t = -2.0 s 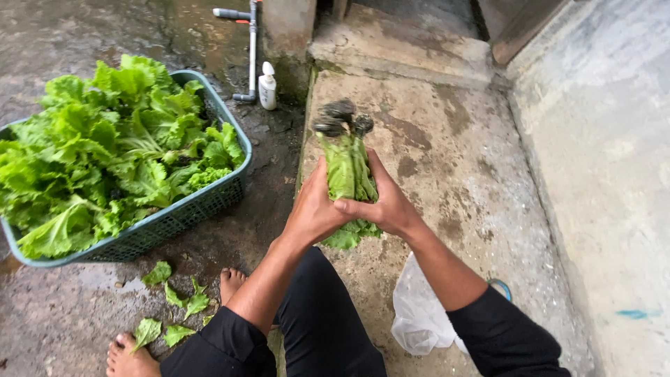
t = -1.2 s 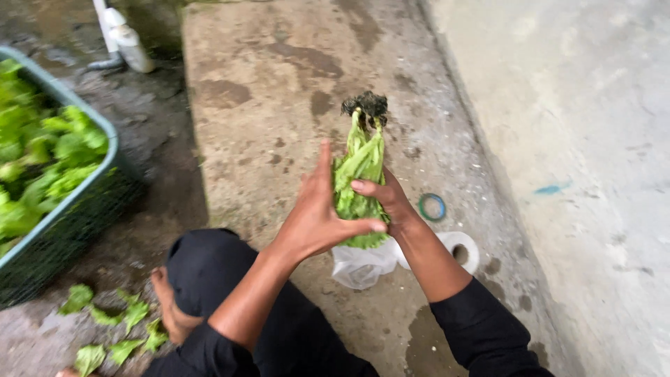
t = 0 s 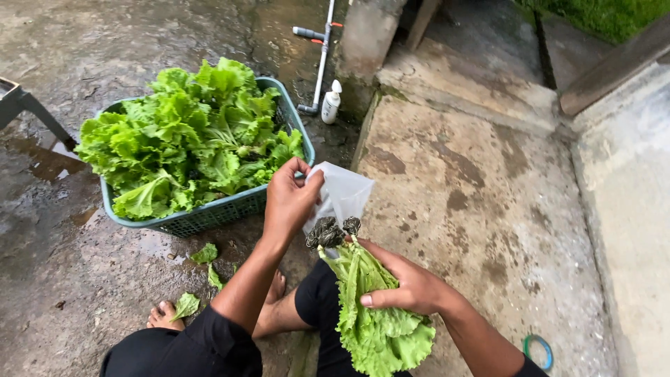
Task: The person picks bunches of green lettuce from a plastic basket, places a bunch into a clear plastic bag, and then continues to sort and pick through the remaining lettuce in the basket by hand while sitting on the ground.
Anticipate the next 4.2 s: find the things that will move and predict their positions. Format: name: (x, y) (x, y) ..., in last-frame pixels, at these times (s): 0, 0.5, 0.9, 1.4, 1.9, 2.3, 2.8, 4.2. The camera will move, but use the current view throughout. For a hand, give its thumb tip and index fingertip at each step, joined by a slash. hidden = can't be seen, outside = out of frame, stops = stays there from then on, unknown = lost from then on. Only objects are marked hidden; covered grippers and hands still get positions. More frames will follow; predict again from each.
lettuce bunch with roots: (372, 302) (352, 265) (364, 226) (365, 212) (358, 218) (362, 207) (337, 189) (344, 173)
clear plastic bag: (338, 197) (310, 177) (362, 164) (371, 145) (365, 163) (370, 161) (322, 119) (327, 130)
left hand: (319, 173)/(312, 181) (336, 201)/(323, 188) (359, 225)/(350, 211) (329, 211)/(313, 164) (326, 204)/(339, 204) (307, 196)/(313, 194) (330, 232)/(302, 170) (303, 203)/(303, 185)
right hand: (364, 299)/(359, 237) (344, 267)/(349, 216) (351, 220)/(363, 195) (368, 215)/(378, 179) (359, 215)/(358, 198) (370, 203)/(383, 182) (323, 198)/(355, 146) (347, 204)/(342, 178)

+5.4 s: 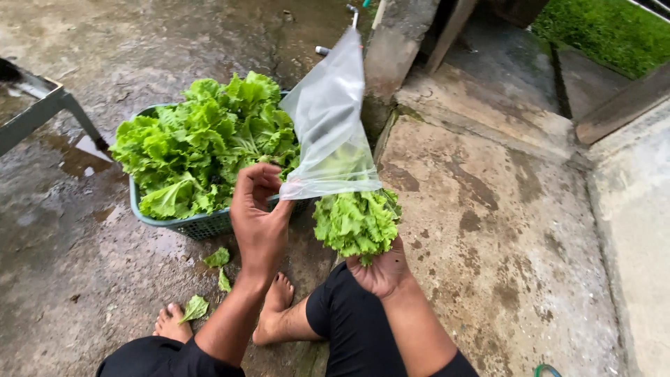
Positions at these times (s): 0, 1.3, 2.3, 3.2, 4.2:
lettuce bunch with roots: (351, 199) (354, 180) (318, 203) (392, 179) (378, 172)
clear plastic bag: (330, 131) (340, 157) (302, 191) (392, 175) (379, 176)
left hand: (298, 184)/(279, 168) (371, 230)/(373, 217) (378, 209)/(376, 207) (371, 244)/(375, 239) (308, 213)/(294, 190)
right hand: (373, 220)/(354, 207) (361, 231)/(384, 185) (367, 233)/(364, 216) (393, 197)/(407, 184) (367, 222)/(370, 191)

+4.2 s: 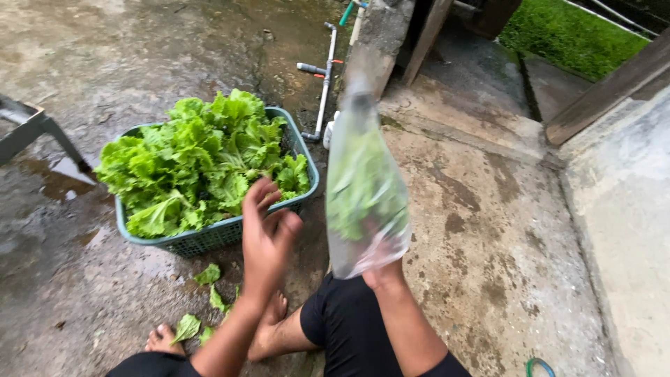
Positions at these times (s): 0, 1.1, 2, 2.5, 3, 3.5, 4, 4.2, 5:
lettuce bunch with roots: (364, 180) (282, 229) (361, 223) (340, 225) (327, 226) (379, 249) (468, 332) (470, 332) hidden
clear plastic bag: (365, 183) (274, 215) (362, 226) (341, 228) (326, 228) (382, 251) (469, 326) (420, 273) (420, 273)
left hand: (300, 222)/(284, 201) (246, 204)/(277, 200) (326, 231)/(302, 193) (341, 258)/(334, 232) (337, 258)/(330, 245) (287, 222)/(286, 215) (243, 228)/(241, 211) (233, 266)/(231, 238) (235, 292)/(219, 260)
right hand: (357, 228)/(358, 199) (398, 235)/(376, 192) (364, 215)/(340, 227) (360, 218)/(330, 226) (345, 222)/(316, 235) (407, 241)/(388, 244) (479, 328)/(470, 331) (479, 311)/(496, 310) (213, 168)/(191, 125)

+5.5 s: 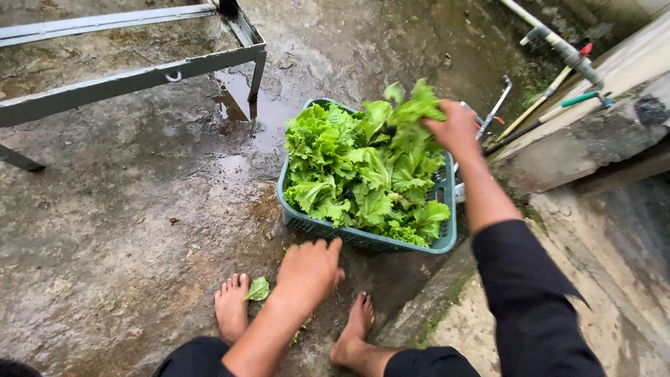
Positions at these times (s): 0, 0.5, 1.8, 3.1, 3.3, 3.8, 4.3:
green lettuce plant: (411, 117) (422, 239) (429, 232) (444, 229) (427, 250) (427, 258) (440, 239)
left hand: (340, 277)/(336, 243) (358, 242)/(352, 203) (349, 256)/(345, 251) (333, 267)/(325, 255) (365, 252)/(373, 238) (376, 289)/(380, 275) (335, 241)/(336, 233)
right hand: (421, 121)/(432, 112) (442, 229)/(436, 222) (461, 234)/(457, 229) (473, 235)/(470, 225) (437, 246)/(439, 232) (435, 244)/(437, 236) (465, 234)/(462, 227)

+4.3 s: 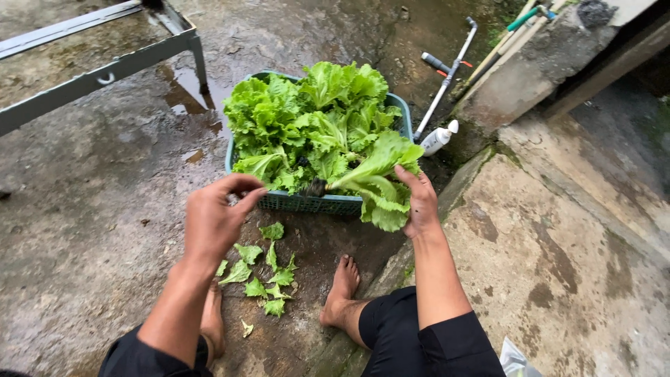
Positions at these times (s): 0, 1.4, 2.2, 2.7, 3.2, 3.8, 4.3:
green lettuce plant: (377, 180) (274, 193) (342, 224) (336, 258) (337, 262) (343, 237) (344, 257)
left hand: (270, 201)/(270, 193) (295, 187)/(283, 183) (316, 224)/(308, 194) (295, 191)/(304, 206) (280, 194)/(300, 227) (312, 216)/(307, 222) (282, 190)/(311, 220)
right hand: (403, 171)/(401, 165) (337, 192)/(323, 187) (341, 191)/(330, 194) (315, 216)/(313, 227) (311, 228)/(316, 239) (330, 202)/(330, 214) (320, 219)/(316, 231)

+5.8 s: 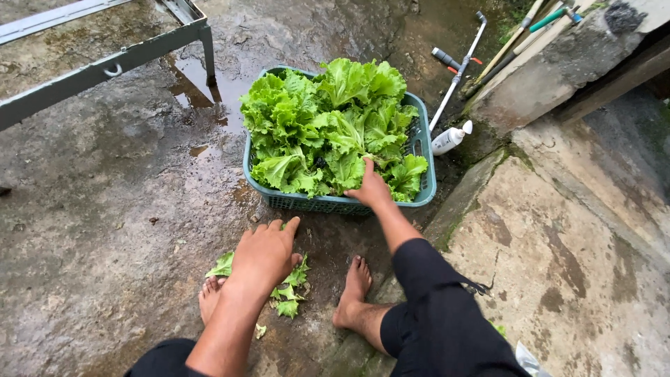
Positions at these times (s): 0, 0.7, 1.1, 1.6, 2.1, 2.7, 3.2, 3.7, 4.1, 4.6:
green lettuce plant: (345, 83) (345, 83) (345, 83) (343, 90) (383, 44) (362, 233) (384, 237) (355, 243) (330, 239) (322, 258)
left hand: (296, 261)/(295, 224) (306, 249)/(300, 214) (313, 268)/(308, 227) (311, 271)/(304, 254) (319, 237)/(310, 212) (359, 235)/(344, 229) (295, 310)/(283, 269) (342, 217)/(346, 223) (321, 232)/(312, 214) (326, 253)/(324, 234)
right hand: (342, 198)/(362, 161) (341, 185)/(373, 149) (360, 113)/(377, 84) (355, 88)/(353, 87) (407, 50)/(405, 48) (365, 233)/(369, 224) (385, 223)/(395, 230) (344, 251)/(350, 243) (372, 236)/(372, 210) (391, 244)/(376, 221)

